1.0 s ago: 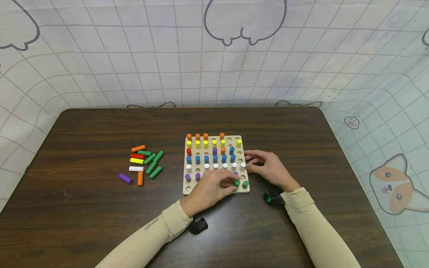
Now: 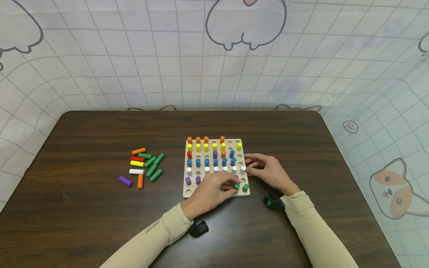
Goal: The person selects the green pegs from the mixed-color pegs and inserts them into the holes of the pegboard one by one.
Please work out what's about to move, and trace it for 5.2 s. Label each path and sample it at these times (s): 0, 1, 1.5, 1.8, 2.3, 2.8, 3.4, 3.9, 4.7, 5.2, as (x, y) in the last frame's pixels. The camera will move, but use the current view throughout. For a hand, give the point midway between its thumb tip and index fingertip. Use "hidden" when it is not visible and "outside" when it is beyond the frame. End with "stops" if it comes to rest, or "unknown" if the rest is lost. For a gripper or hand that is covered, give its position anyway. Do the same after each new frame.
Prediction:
left hand: (237, 186) (235, 187) (230, 185) (218, 178) (197, 167) (182, 157) (167, 153) (161, 154) (163, 154) (169, 155)

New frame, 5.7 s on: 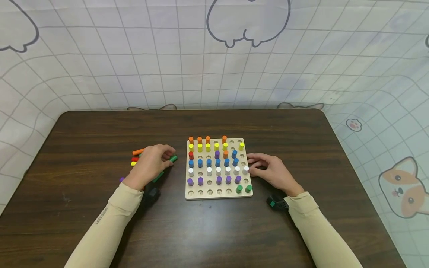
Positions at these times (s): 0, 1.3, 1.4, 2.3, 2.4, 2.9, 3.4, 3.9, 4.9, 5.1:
green peg: (172, 159) (179, 163) (179, 164) (182, 163) (182, 163) (184, 164) (189, 165) (197, 166) (210, 176) (212, 177)
left hand: (175, 158) (181, 163) (182, 162) (185, 163) (185, 164) (187, 164) (193, 166) (199, 167) (212, 176) (214, 178)

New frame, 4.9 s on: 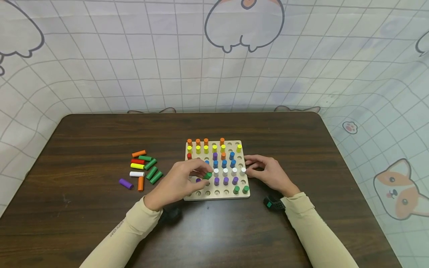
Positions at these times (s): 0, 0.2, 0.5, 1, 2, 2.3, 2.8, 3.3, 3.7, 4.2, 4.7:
green peg: (207, 176) (209, 177) (213, 180) (220, 185) (226, 192) stops
left hand: (210, 177) (211, 178) (215, 180) (222, 185) (228, 191) (229, 190) (229, 188) (229, 189) (226, 187) (214, 183) (192, 179)

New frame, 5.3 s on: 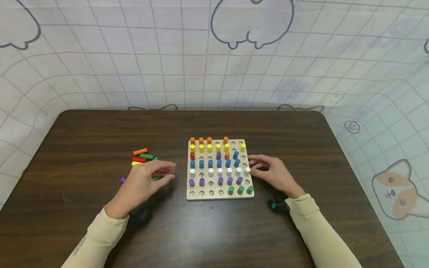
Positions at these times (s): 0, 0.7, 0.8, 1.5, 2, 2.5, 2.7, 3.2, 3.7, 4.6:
left hand: (176, 172) (165, 170) (164, 170) (166, 173) (168, 177) (170, 181) (169, 181) stops

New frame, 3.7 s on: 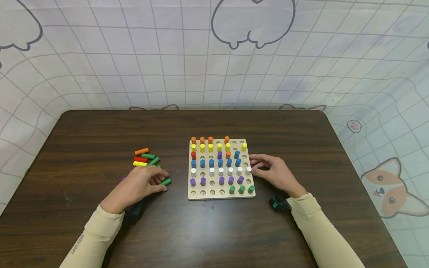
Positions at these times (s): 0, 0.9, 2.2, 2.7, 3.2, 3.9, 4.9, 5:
green peg: (166, 182) (166, 182) (172, 178) (176, 175) (185, 175) (196, 173) (207, 175) (208, 177)
left hand: (168, 183) (168, 182) (175, 179) (180, 177) (188, 176) (199, 176) (208, 177) (210, 178)

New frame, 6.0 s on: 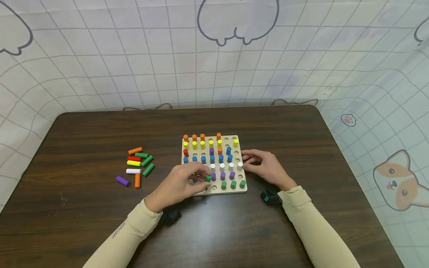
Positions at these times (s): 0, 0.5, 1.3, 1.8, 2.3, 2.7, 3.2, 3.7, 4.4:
green peg: (208, 179) (212, 181) (214, 185) stops
left hand: (210, 179) (213, 182) (215, 185) (216, 185) (216, 186) (216, 186) (213, 184) (208, 182) (191, 174)

